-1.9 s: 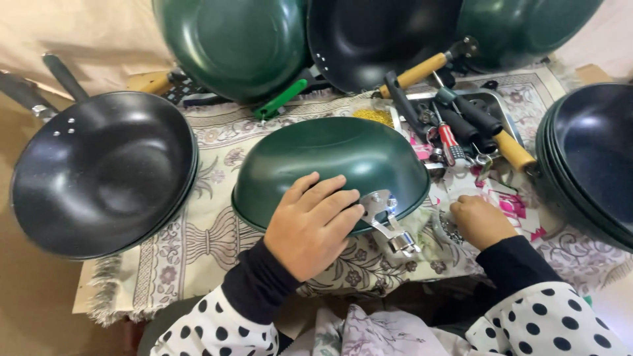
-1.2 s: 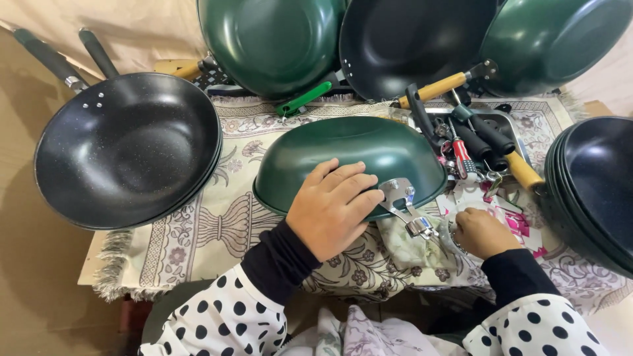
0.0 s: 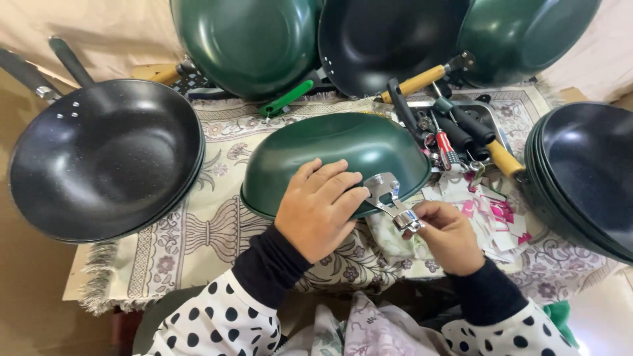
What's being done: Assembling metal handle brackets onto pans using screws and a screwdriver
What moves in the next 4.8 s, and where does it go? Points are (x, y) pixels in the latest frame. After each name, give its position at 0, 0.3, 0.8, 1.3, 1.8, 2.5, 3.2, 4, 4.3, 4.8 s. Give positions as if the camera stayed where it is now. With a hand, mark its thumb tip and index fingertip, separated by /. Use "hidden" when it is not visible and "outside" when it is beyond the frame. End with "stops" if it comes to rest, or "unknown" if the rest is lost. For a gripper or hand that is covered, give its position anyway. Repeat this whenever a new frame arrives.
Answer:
small silver screw: hidden hidden hidden hidden (397, 198) (397, 200) (396, 200) (393, 198) (389, 195) (384, 197)
left hand: (358, 210)/(364, 192) (356, 206)/(362, 188) (346, 215)/(355, 198) (352, 210)/(360, 201) (357, 205)/(363, 202) (356, 199)/(359, 198) (355, 198)/(354, 197) (357, 203)/(357, 201) (356, 204)/(354, 201) (352, 199)/(353, 195)
right hand: (410, 225)/(415, 218) (381, 210)/(385, 210) (369, 206)/(370, 200) (382, 194)/(373, 201) (384, 196)/(374, 197) (388, 231)/(381, 229) (385, 241)/(380, 237) (373, 214)/(369, 204) (373, 216)/(370, 204) (375, 225)/(367, 219)

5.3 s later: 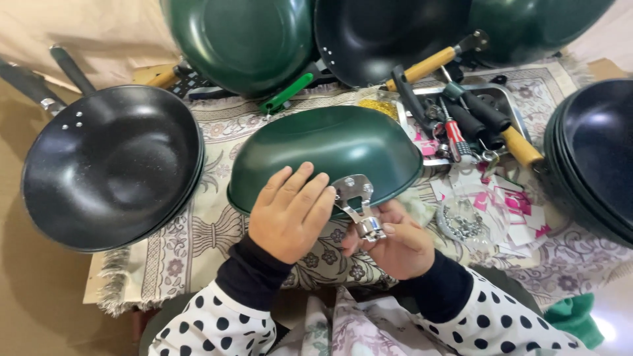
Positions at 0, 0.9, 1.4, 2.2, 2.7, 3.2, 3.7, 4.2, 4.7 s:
dark green wok: (325, 157) (336, 153) (342, 153) (334, 156) (328, 160) (317, 160) (339, 158) (340, 159) (332, 159)
left hand: (332, 199)/(333, 189) (321, 191)/(328, 182) (327, 194)/(334, 186) (328, 200)/(333, 190) (328, 200)/(331, 188) (324, 189)/(326, 190) (325, 201)/(334, 191) (326, 196)/(331, 191) (331, 205)/(331, 192)
right hand: (384, 231)/(362, 202) (472, 217)/(469, 211) (467, 221)/(467, 219) (458, 224)/(457, 224) (462, 225)/(460, 220) (467, 219)/(462, 211) (491, 216)/(482, 206) (478, 222)/(469, 225) (461, 221)/(462, 224)

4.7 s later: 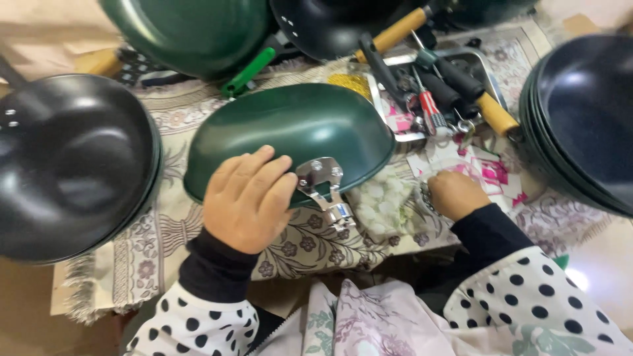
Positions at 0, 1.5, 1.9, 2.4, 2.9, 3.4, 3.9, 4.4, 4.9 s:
dark green wok: (289, 140) (234, 160) (231, 159) (235, 155) (236, 155) (236, 153) (229, 158) (233, 154) (238, 152)
chrome handle bracket: (325, 190) (320, 223) (321, 220) (323, 215) (324, 217) (324, 217) (316, 223) (320, 218) (324, 213)
left hand: (291, 191)/(292, 176) (289, 203)/(285, 208) (299, 197)/(288, 194) (303, 192)/(291, 189) (307, 191)/(294, 190) (305, 193)/(292, 192) (297, 202)/(297, 191) (304, 196)/(302, 185) (310, 194)/(301, 184)
right hand: (440, 192)/(440, 195) (315, 179)/(303, 184) (307, 181)/(306, 191) (308, 188)/(309, 193) (304, 193)/(308, 202) (308, 190)/(310, 195) (314, 187)/(318, 185) (316, 184)/(314, 189) (315, 188)/(307, 184)

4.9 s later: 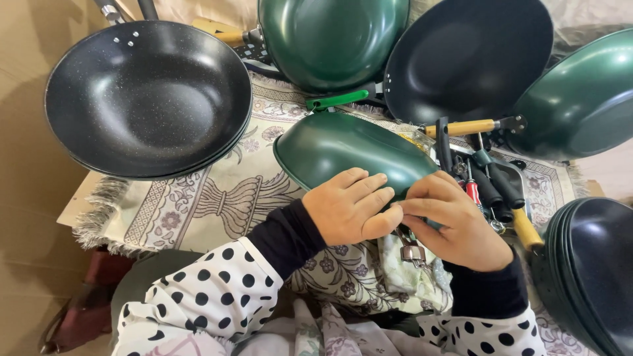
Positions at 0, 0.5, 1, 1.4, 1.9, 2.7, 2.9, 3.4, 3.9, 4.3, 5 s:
right hand: (401, 217)/(397, 210) (405, 212)/(402, 214) (411, 207)/(402, 215) (414, 205)/(404, 216) (414, 204)/(405, 214) (395, 218)/(400, 213) (398, 219)/(395, 214) (394, 216)/(395, 213) (398, 214)/(391, 213) stops

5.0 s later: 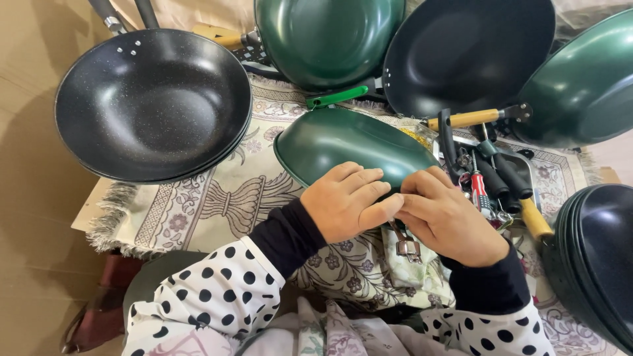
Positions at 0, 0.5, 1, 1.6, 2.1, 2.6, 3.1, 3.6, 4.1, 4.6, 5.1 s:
left hand: (395, 207)/(402, 194) (391, 208)/(404, 190) (374, 211)/(394, 171) (364, 216)/(389, 173) (367, 217)/(391, 173) (362, 224)/(390, 175) (363, 215)/(386, 174) (362, 213)/(387, 175) (364, 216)/(400, 190) (368, 215)/(404, 193) (369, 216)/(405, 193)
right hand: (398, 207)/(394, 208) (394, 210)/(395, 208) (392, 212)/(387, 211) (386, 213)/(385, 208) (391, 214)/(389, 210) (407, 213)/(403, 203) (401, 208)/(404, 206) (408, 212)/(408, 205) (411, 204)/(416, 207) (413, 205)/(425, 214) (420, 208)/(411, 210)

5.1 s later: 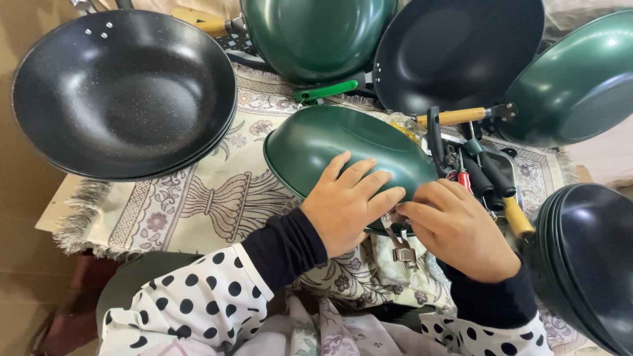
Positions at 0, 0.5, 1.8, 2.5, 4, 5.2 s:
dark green wok: (349, 162) (350, 162) (352, 163) (349, 166) (362, 166) (362, 169)
chrome handle bracket: (398, 237) (396, 237) (401, 247) (399, 246) (402, 244) (404, 263)
left hand: (361, 216)/(398, 193) (361, 220)/(401, 192) (364, 229)/(412, 196) (361, 228)/(410, 197) (389, 212)/(394, 213) (392, 226)/(394, 229)
right hand: (413, 209)/(404, 211) (403, 212)/(403, 208) (412, 220)/(407, 219) (403, 222)/(402, 214) (405, 212)/(406, 206) (403, 230)/(414, 233)

